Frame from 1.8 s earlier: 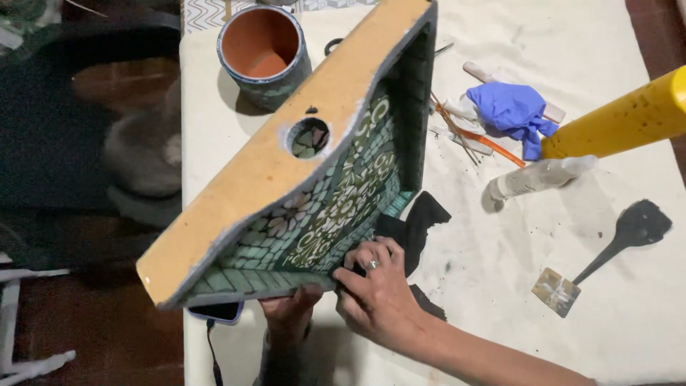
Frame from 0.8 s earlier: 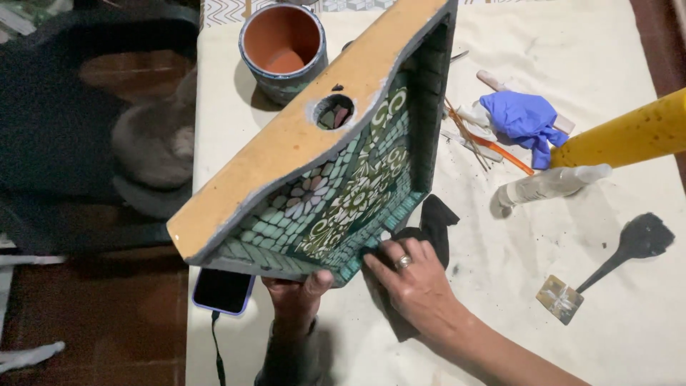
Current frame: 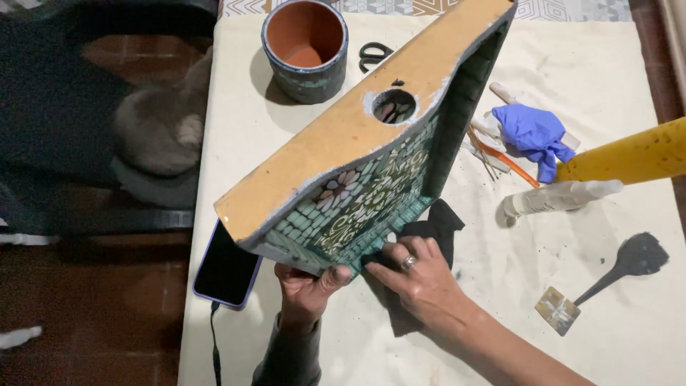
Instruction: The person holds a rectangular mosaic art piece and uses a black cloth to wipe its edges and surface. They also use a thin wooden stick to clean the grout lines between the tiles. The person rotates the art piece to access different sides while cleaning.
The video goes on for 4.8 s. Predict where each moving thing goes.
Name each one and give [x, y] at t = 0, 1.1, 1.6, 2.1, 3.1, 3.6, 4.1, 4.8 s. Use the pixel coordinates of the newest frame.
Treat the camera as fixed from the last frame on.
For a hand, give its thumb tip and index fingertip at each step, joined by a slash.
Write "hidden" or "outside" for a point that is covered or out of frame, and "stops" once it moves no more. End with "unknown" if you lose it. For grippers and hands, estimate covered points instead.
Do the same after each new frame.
wooden mosaic tray: [370, 159] [365, 167] [359, 165] [349, 177] [337, 183] [308, 165] [319, 161] [352, 149]
black cloth: [427, 244] [433, 243] [436, 226] [449, 215] [450, 224] [447, 210] [459, 248] [465, 165]
left hand: [346, 270]/[329, 232] [344, 269]/[321, 228] [344, 271]/[313, 229] [337, 272]/[280, 229] [336, 270]/[295, 229] [309, 274]/[268, 234] unknown
right hand: [376, 284]/[365, 266] [413, 227]/[410, 211] [414, 231]/[411, 217] [431, 222]/[427, 197] [436, 212]/[435, 193] [439, 224]/[441, 199] [458, 256]/[447, 233] [469, 145]/[460, 132]

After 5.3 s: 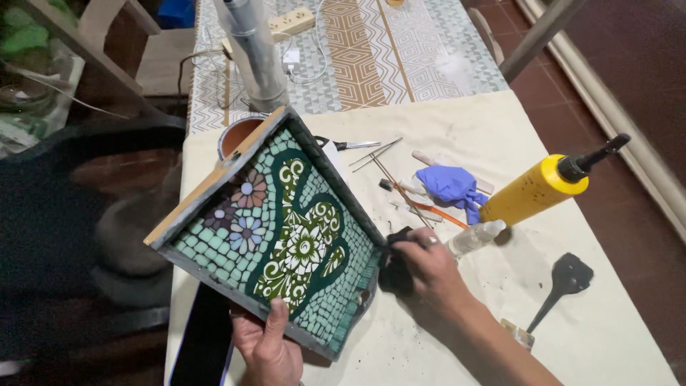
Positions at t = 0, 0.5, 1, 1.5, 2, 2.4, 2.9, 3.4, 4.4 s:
wooden mosaic tray: [279, 234] [279, 223] [280, 248] [317, 243] [319, 250] [331, 239] [337, 234] [340, 235] [311, 259]
black cloth: [397, 266] [355, 337] [392, 303] [436, 263] [380, 277] [399, 283] [364, 285] [356, 299] [369, 307]
left hand: [281, 306]/[257, 277] [250, 344]/[241, 304] [210, 332]/[195, 312] [295, 359]/[259, 331] [297, 351]/[270, 315] [280, 375]/[259, 314] [283, 364]/[265, 314] [289, 361]/[268, 314] [235, 363]/[223, 333]
right hand: [396, 264]/[390, 251] [390, 250]/[371, 248] [397, 201]/[385, 178] [443, 248]/[454, 226] [391, 306]/[390, 289] [432, 282]/[435, 294] [301, 348]/[300, 338] [290, 362]/[299, 348] [387, 307]/[370, 292]

